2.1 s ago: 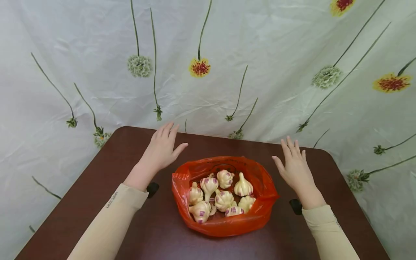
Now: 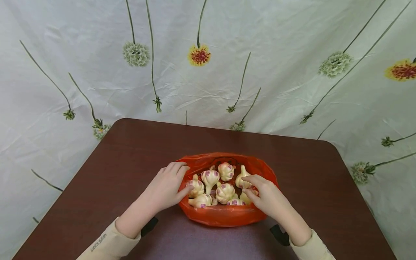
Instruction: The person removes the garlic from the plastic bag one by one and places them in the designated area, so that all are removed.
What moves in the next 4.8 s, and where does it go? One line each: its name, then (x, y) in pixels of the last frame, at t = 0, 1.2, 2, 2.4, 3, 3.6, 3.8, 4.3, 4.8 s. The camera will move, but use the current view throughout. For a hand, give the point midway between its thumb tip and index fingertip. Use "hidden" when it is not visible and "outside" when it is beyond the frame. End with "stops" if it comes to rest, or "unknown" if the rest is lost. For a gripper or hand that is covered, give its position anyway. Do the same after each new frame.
garlic bulb: (242, 179) (242, 179) (242, 179) (243, 179) (243, 179) (244, 175) (248, 168) (288, 154) (286, 172)
left hand: (183, 177) (182, 187) stops
right hand: (234, 185) (243, 190) (235, 172) (234, 176) (234, 177) (235, 174) (241, 168) (280, 155) (278, 171)

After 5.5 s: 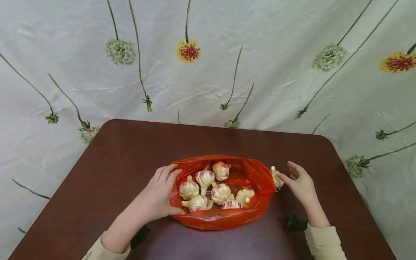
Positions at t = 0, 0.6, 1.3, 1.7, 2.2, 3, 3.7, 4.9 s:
garlic bulb: (245, 197) (245, 197) (245, 197) (245, 197) (244, 199) (244, 193) (285, 161) (285, 194)
right hand: (274, 167) (250, 158) (229, 179) (229, 189) (233, 197) (234, 190) (276, 160) (278, 190)

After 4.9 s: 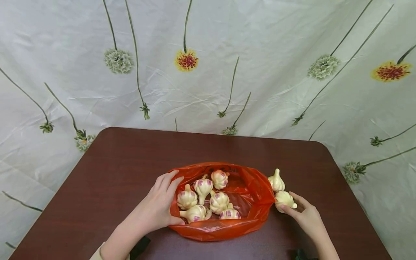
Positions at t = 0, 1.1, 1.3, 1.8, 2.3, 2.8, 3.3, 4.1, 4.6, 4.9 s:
garlic bulb: (220, 179) (220, 179) (220, 179) (220, 179) (220, 179) (220, 179) (220, 179) (223, 179) (238, 169) (274, 162)
right hand: (277, 197) (275, 192) (272, 185) (243, 170) (215, 174) (211, 171) (209, 176) (213, 176) (229, 166) (263, 159)

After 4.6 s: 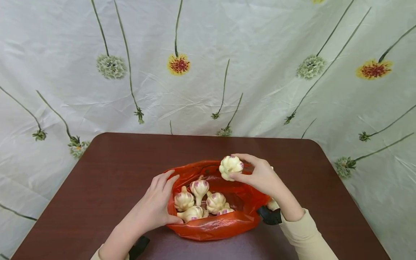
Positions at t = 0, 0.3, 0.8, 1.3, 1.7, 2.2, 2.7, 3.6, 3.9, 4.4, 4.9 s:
garlic bulb: (231, 168) (265, 159) (293, 172) (290, 183) (287, 187) stops
right hand: (223, 165) (256, 158) (286, 171) (284, 182) (279, 185) (281, 179) (260, 164) (206, 178) (204, 187) (202, 200) (203, 201)

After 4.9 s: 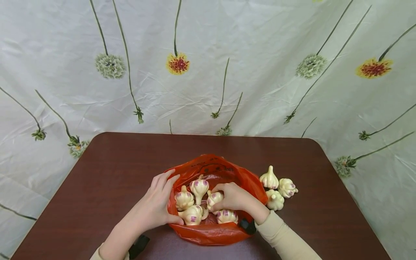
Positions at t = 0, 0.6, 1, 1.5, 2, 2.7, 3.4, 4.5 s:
garlic bulb: (215, 201) (220, 187) (228, 175) (265, 160) (294, 173) (299, 201) (293, 203) (289, 204)
right hand: (203, 201) (208, 185) (217, 172) (255, 158) (286, 169) (290, 197) (286, 198) (253, 159)

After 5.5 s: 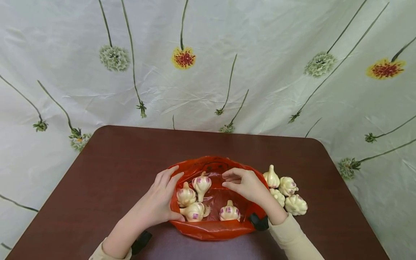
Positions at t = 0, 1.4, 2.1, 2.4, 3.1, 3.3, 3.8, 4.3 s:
garlic bulb: (229, 213) (226, 206) (254, 175) (284, 179) (284, 216) (280, 220) (277, 220) (277, 218)
right hand: (214, 181) (212, 202) (243, 169) (274, 171) (273, 208) (269, 212) (266, 211) (275, 207)

